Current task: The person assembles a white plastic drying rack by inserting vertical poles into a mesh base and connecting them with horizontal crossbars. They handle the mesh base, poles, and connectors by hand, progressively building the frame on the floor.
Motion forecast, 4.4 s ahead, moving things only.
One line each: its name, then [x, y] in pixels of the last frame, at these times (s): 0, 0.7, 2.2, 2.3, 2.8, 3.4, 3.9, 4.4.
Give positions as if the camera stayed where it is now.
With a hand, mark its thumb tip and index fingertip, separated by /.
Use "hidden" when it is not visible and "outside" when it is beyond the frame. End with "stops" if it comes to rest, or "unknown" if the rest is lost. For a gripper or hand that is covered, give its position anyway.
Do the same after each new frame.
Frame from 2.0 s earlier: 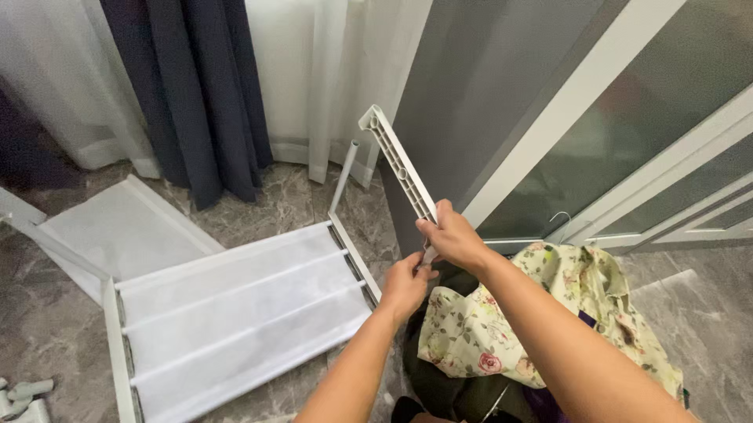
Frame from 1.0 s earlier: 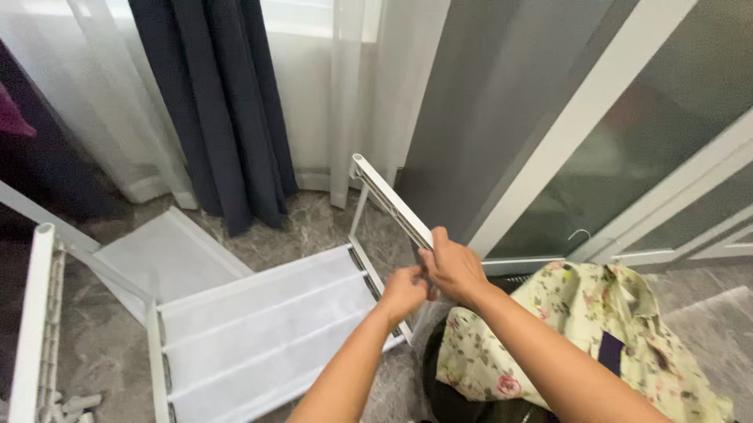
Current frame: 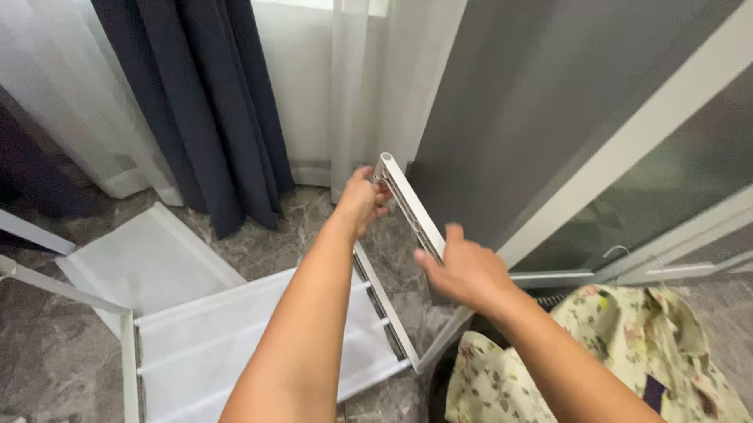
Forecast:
white plastic side bracket: [414, 211] [412, 223] [425, 238] [426, 239] [426, 245] stops
left hand: [380, 186]/[376, 169] [378, 186]/[381, 173] [382, 170]/[386, 177] [384, 169]/[391, 178] [370, 172]/[394, 186] [376, 181]/[394, 187] [367, 168]/[389, 181] [386, 167]/[397, 177]
right hand: [421, 255]/[454, 239] [399, 190]/[397, 166] [396, 200]/[394, 194] [398, 201]/[394, 199] [401, 197]/[396, 203] [405, 196]/[400, 203] [398, 197]/[407, 207] [398, 200]/[407, 209]

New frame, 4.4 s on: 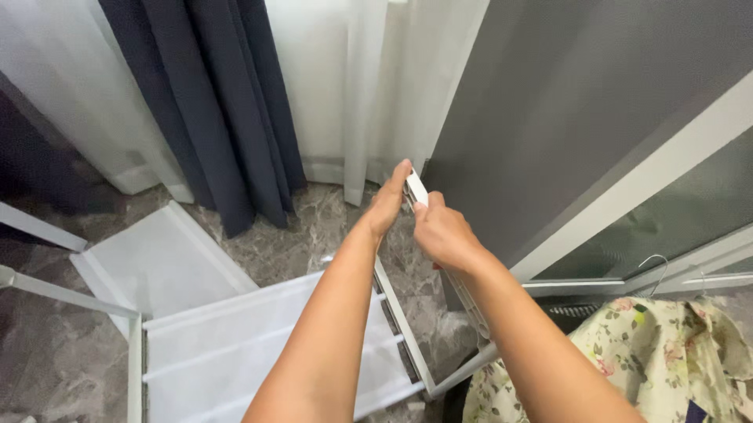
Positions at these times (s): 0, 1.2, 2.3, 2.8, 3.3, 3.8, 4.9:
white plastic side bracket: [447, 253] [455, 244] [450, 247] [449, 244] [459, 256] [450, 230] [460, 263]
white rack frame with mesh base: [273, 352] [266, 349] [265, 358] [259, 358] [264, 369] [251, 396] [255, 371]
left hand: [403, 163]/[413, 173] [387, 226]/[386, 202] [380, 228]/[380, 206] [372, 231]/[373, 210] [382, 256]/[389, 233] [473, 341]/[479, 325] [406, 228]/[396, 198]
right hand: [417, 202]/[425, 211] [398, 175]/[407, 177] [394, 148]/[402, 153] [394, 144]/[406, 172] [404, 155]/[415, 135] [485, 306]/[483, 321] [423, 225]/[448, 190]

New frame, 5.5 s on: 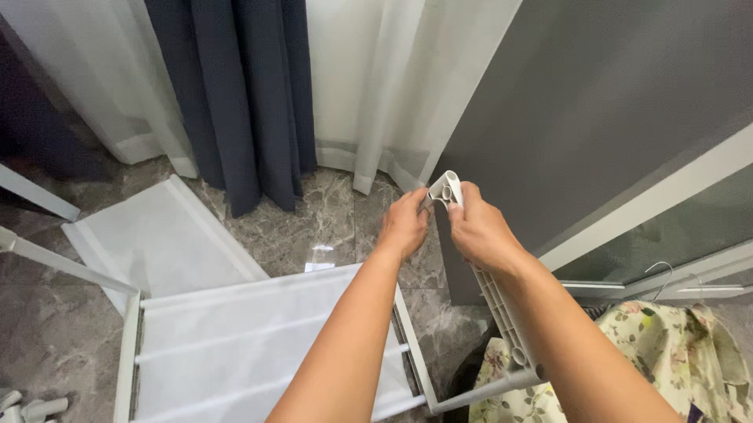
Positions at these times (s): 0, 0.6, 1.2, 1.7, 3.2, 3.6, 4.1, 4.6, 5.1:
white plastic side bracket: [488, 282] [485, 287] [482, 287] [481, 290] [487, 277] [487, 282] [484, 278] [478, 257] [494, 270]
left hand: [427, 211]/[429, 194] [426, 206]/[426, 192] [425, 208]/[424, 191] [421, 210]/[422, 198] [427, 216]/[425, 206] [424, 214]/[421, 206] [425, 216]/[421, 207] [452, 268]/[449, 218] [478, 297]/[505, 251]
right hand: [452, 203]/[454, 194] [445, 212]/[454, 202] [440, 214]/[451, 202] [437, 210]/[454, 202] [443, 115]/[460, 86] [437, 179]/[434, 187] [437, 177]/[436, 189] [487, 278]/[490, 276] [505, 309]/[514, 317]

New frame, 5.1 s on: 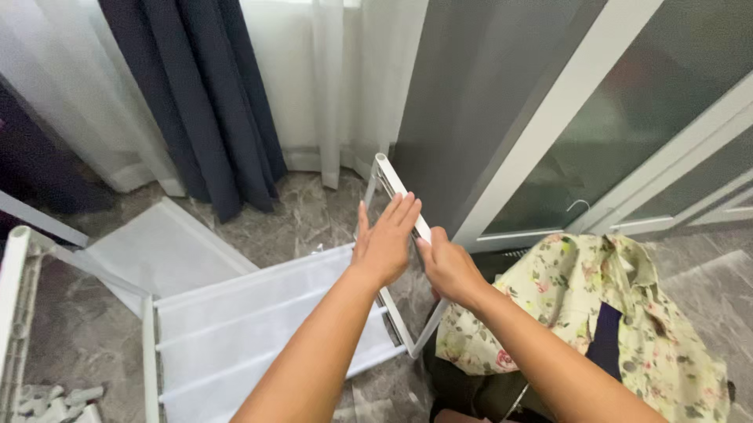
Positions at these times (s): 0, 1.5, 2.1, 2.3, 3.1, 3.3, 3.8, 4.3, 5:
white plastic side bracket: [414, 216] [411, 223] [421, 233] [421, 237] [421, 241] [414, 242] [420, 234] [399, 212] [426, 195]
white rack frame with mesh base: [273, 331] [273, 331] [265, 313] [265, 314] [260, 313] [255, 315] [268, 317] [236, 366] [218, 367]
left hand: [406, 239]/[419, 200] [344, 219]/[356, 170] [372, 202]/[366, 183] [370, 202]/[366, 196] [363, 201]/[365, 200] [364, 196]/[365, 200] [348, 229]/[340, 204] [259, 277]/[248, 240] [8, 355]/[47, 359]
right hand: [420, 240]/[431, 247] [388, 132]/[401, 115] [364, 158]/[366, 182] [364, 161]/[367, 185] [344, 125]/[352, 126] [340, 139]/[352, 145] [377, 193]/[392, 191] [348, 212]/[358, 185] [25, 344]/[46, 339]

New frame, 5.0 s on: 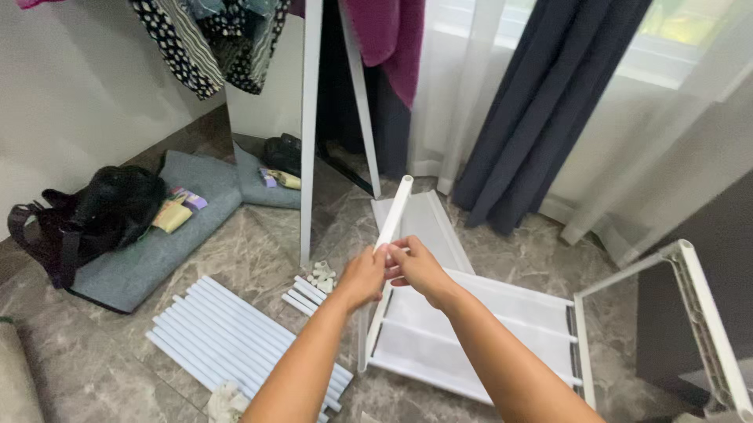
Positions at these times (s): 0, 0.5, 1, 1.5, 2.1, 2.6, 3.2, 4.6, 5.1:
white rack frame with mesh base: [476, 335] [466, 332] [461, 314] [464, 336] [471, 344] [477, 345] [479, 340] [477, 322] [477, 322]
left hand: [384, 250]/[383, 263] [387, 250]/[384, 266] [385, 250]/[384, 272] [380, 254]/[384, 271] [375, 313]/[372, 302] [378, 312]/[376, 311] [371, 323]/[370, 314] [272, 351]/[277, 354] [283, 349]/[286, 342]
right hand: [392, 248]/[390, 251] [405, 194]/[412, 184] [388, 185]/[406, 168] [383, 213]/[401, 189] [358, 268]/[366, 243] [337, 259]/[349, 236] [349, 249]/[354, 233] [308, 347]/[303, 344] [322, 342]/[322, 338]

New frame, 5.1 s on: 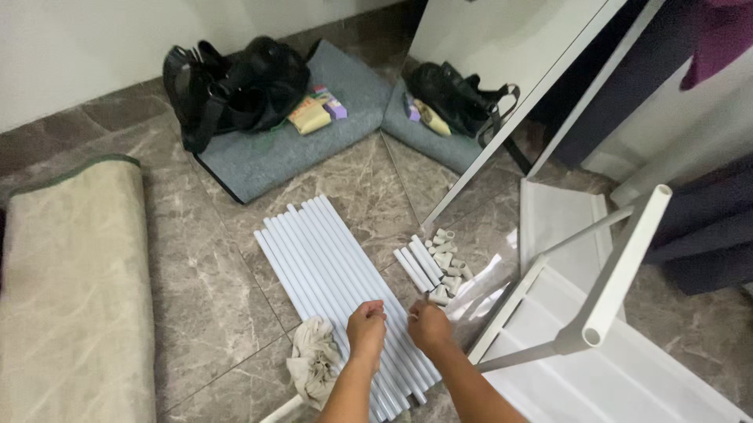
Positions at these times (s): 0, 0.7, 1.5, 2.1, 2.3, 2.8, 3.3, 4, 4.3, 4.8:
white rack frame with mesh base: [594, 364] [594, 364] [594, 364] [594, 364] [586, 395] [599, 399] stops
long white pole: [379, 288] [389, 274] outside outside outside outside outside outside outside outside
left hand: [380, 312]/[383, 304] [386, 310]/[389, 305] outside [586, 246]/[572, 242] [597, 253]/[591, 250] [606, 251]/[607, 249] [607, 249]/[610, 245] outside outside outside
right hand: [414, 318]/[415, 313] [413, 322]/[416, 304] outside outside outside outside [741, 328]/[724, 326] outside/[730, 365] outside outside

